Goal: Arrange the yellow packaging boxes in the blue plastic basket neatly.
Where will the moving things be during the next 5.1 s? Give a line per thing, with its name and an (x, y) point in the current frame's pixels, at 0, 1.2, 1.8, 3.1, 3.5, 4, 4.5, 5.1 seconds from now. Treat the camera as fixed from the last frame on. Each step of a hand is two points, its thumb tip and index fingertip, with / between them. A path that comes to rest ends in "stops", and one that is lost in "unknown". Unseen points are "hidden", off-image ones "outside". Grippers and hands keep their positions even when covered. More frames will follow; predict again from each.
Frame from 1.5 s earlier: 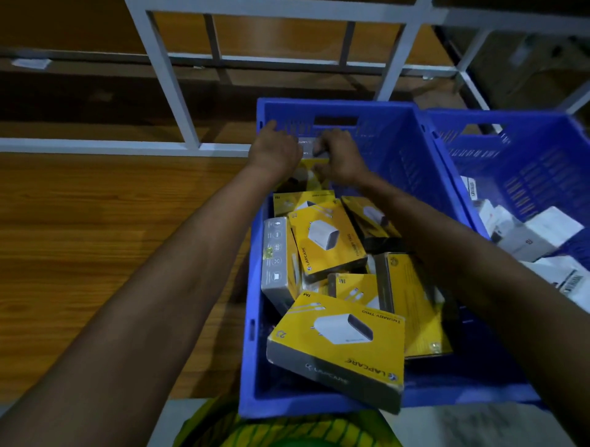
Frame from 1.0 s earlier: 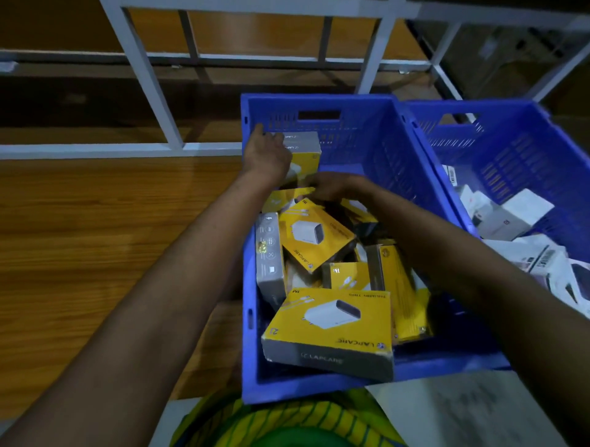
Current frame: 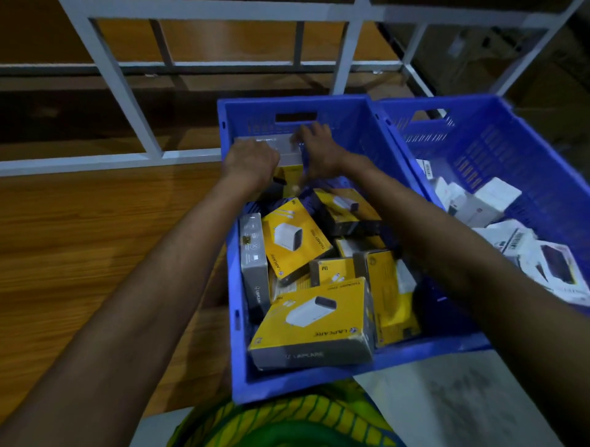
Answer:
yellow and grey Lapcare box: (347, 209) (282, 183) (279, 182) (279, 174) stops
yellow and grey Lapcare box: (293, 239) (293, 239) (293, 238) (288, 200) (282, 197) (282, 189) (281, 189) (271, 194)
yellow and grey Lapcare box: (254, 258) (254, 258) (254, 258) (254, 258) (254, 258) (256, 260) (263, 267) (304, 201)
left hand: (260, 163)/(263, 157) (266, 173)/(268, 163) (262, 175)/(270, 155) (284, 186)/(274, 169) (282, 197)/(280, 180) (270, 187)/(281, 165) (274, 191)/(282, 166) (268, 186)/(277, 163)
right hand: (289, 190)/(298, 147) (293, 201)/(298, 169) (289, 211)/(312, 211) (327, 169)/(329, 178) (307, 172)/(318, 164) (273, 268)/(250, 223) (282, 283)/(240, 237) (328, 208)/(333, 187)

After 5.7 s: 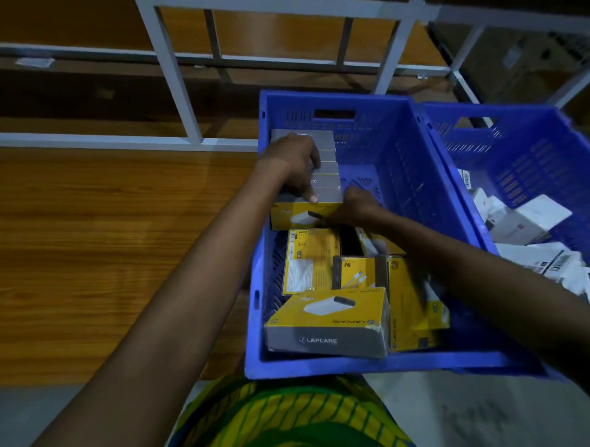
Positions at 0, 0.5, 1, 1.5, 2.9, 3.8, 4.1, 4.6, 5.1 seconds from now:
yellow and grey Lapcare box: (307, 205) (306, 204) (306, 199) hidden (315, 195) (315, 195) (315, 195) hidden hidden
yellow and grey Lapcare box: (312, 261) (312, 261) (300, 256) (305, 219) (310, 223) (312, 223) (312, 223) (288, 229) hidden
yellow and grey Lapcare box: (380, 242) (380, 242) (380, 242) (380, 242) (380, 242) (387, 238) (404, 239) (348, 236) (307, 239)
left hand: (319, 200)/(317, 165) (315, 205)/(321, 167) (312, 197)/(319, 164) (310, 175)/(322, 164) (294, 224)/(307, 181) (296, 230)/(309, 179) (298, 230)/(310, 178) (335, 189)/(329, 157) (314, 242)/(331, 182)
right hand: (315, 221)/(339, 210) (328, 210)/(358, 190) (327, 253)/(318, 220) (305, 236)/(302, 194) (360, 148)/(316, 182) (362, 243)/(348, 200) (366, 232)/(366, 210) (380, 229)/(378, 200) (331, 247)/(345, 207)

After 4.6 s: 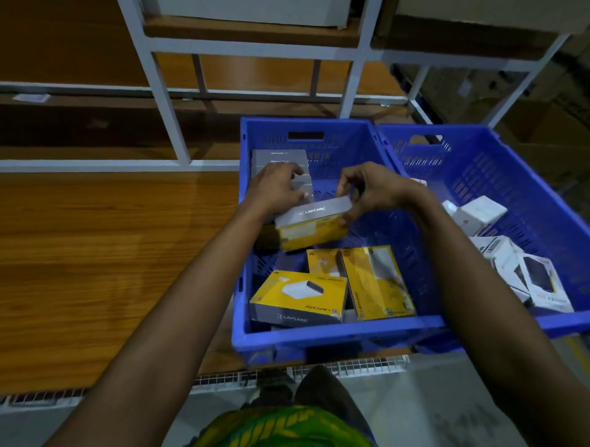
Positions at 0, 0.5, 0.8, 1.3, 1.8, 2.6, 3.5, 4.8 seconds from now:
yellow and grey Lapcare box: (313, 224) (285, 236) (285, 238) (286, 240) (287, 237) (287, 237) (287, 237) (289, 242)
yellow and grey Lapcare box: (378, 281) (378, 281) (378, 281) (374, 287) (349, 162) (320, 236) stops
yellow and grey Lapcare box: (300, 297) (300, 297) (300, 297) (300, 297) (300, 297) (300, 297) (334, 156) (332, 201)
yellow and grey Lapcare box: (326, 264) (326, 264) (326, 264) (326, 264) (326, 264) (326, 264) (326, 264) (349, 290)
left hand: (308, 195)/(301, 169) (292, 242)/(305, 191) (294, 244)/(307, 196) (314, 240)/(322, 203) (326, 176)/(314, 166) (299, 199)/(302, 201) (294, 150)/(298, 159) (308, 247)/(306, 230)
right hand: (345, 224)/(342, 201) (308, 247)/(318, 212) (321, 252)/(329, 224) (365, 281)/(353, 260) (377, 152)/(385, 145) (308, 226)/(329, 246) (372, 152)/(380, 165) (334, 284)/(329, 255)

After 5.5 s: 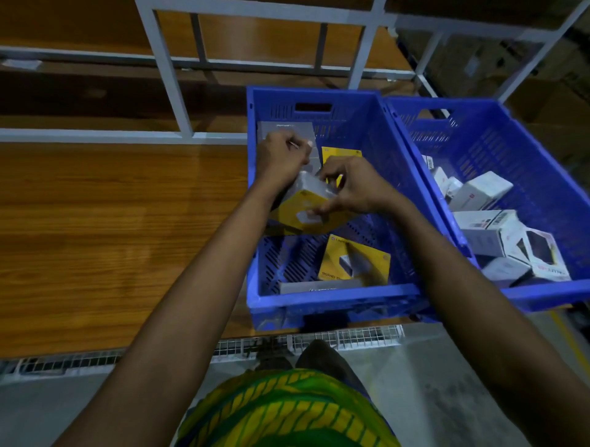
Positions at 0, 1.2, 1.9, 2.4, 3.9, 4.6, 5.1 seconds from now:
yellow and grey Lapcare box: (309, 205) (302, 225) (303, 224) (286, 224) (304, 217) stops
yellow and grey Lapcare box: (355, 262) (355, 262) (359, 262) (340, 229) (298, 239) (300, 232) (300, 232)
yellow and grey Lapcare box: (320, 287) (320, 287) (320, 287) (320, 287) (317, 285) (291, 253) (300, 252)
left hand: (307, 144)/(305, 149) (302, 229)/(303, 208) (303, 226)/(300, 215) (300, 209)/(298, 205) (311, 240)/(306, 212) (299, 198)/(302, 197) (298, 264)/(317, 182)
right hand: (309, 215)/(317, 192) (335, 236)/(345, 197) (342, 253)/(363, 241) (353, 222)/(348, 205) (335, 288)/(314, 277) (315, 255)/(309, 252) (312, 219)/(335, 211)

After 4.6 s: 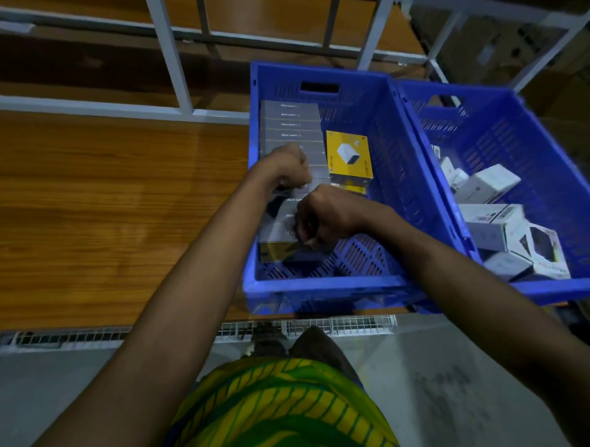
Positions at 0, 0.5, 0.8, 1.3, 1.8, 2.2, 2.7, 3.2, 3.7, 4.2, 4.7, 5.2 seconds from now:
yellow and grey Lapcare box: (350, 187) (350, 187) (350, 187) (350, 187) (350, 187) (350, 187) (350, 187) (346, 170) (350, 177) (378, 204) (360, 268) (310, 268)
yellow and grey Lapcare box: (349, 156) (349, 156) (348, 153) (347, 159) (381, 231) (297, 247) (293, 254) (300, 255) (301, 253) (300, 255) (303, 254) (306, 252)
left hand: (301, 183)/(304, 182) (297, 250)/(320, 166) (300, 240)/(321, 167) (298, 236)/(321, 167) (298, 231)/(320, 167) (296, 220)/(318, 166) (301, 252)/(326, 170) (299, 251)/(326, 170) (299, 247)/(326, 168) (300, 248)/(326, 168) (300, 228)/(316, 188) (304, 248)/(320, 196)
right hand: (315, 241)/(309, 238) (314, 205)/(338, 198) (333, 185)/(339, 151) (341, 165)/(343, 135) (391, 230)/(383, 195) (328, 259)/(326, 238) (311, 270)/(327, 212) (343, 171)/(346, 150) (348, 188)/(341, 140) (365, 201)/(367, 166) (376, 260)/(365, 225) (334, 273)/(334, 252)

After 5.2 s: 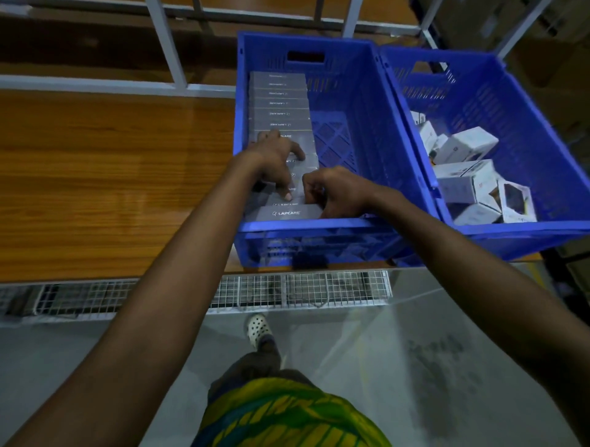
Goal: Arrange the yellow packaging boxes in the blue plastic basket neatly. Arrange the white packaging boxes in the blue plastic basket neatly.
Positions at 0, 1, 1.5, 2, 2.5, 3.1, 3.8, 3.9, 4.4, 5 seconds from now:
yellow and grey Lapcare box: (289, 213) (293, 225) stops
small white box: hidden hidden hidden (414, 114) (414, 114) (407, 117) (405, 90) (399, 96) (407, 85) (412, 91)
white box with orange side: hidden hidden hidden (423, 138) (423, 138) (423, 138) (423, 138) (423, 138) (423, 138) (409, 132)
left hand: (288, 202)/(303, 156) (283, 218)/(304, 153) (309, 173)/(296, 134) (330, 140)/(321, 110) (407, 102)/(404, 92) (433, 61)/(434, 55) (400, 74)/(408, 59) (400, 72)/(407, 56) (404, 109)/(404, 106) (399, 78)/(417, 60)
right hand: (315, 223)/(314, 203) (314, 134)/(319, 168) (319, 96)/(294, 144) (319, 82)/(306, 115) (472, 66)/(464, 73) (423, 137)/(410, 117) (402, 99)/(406, 75) (397, 107)/(399, 84) (411, 111)/(407, 96) (416, 151)/(408, 117)

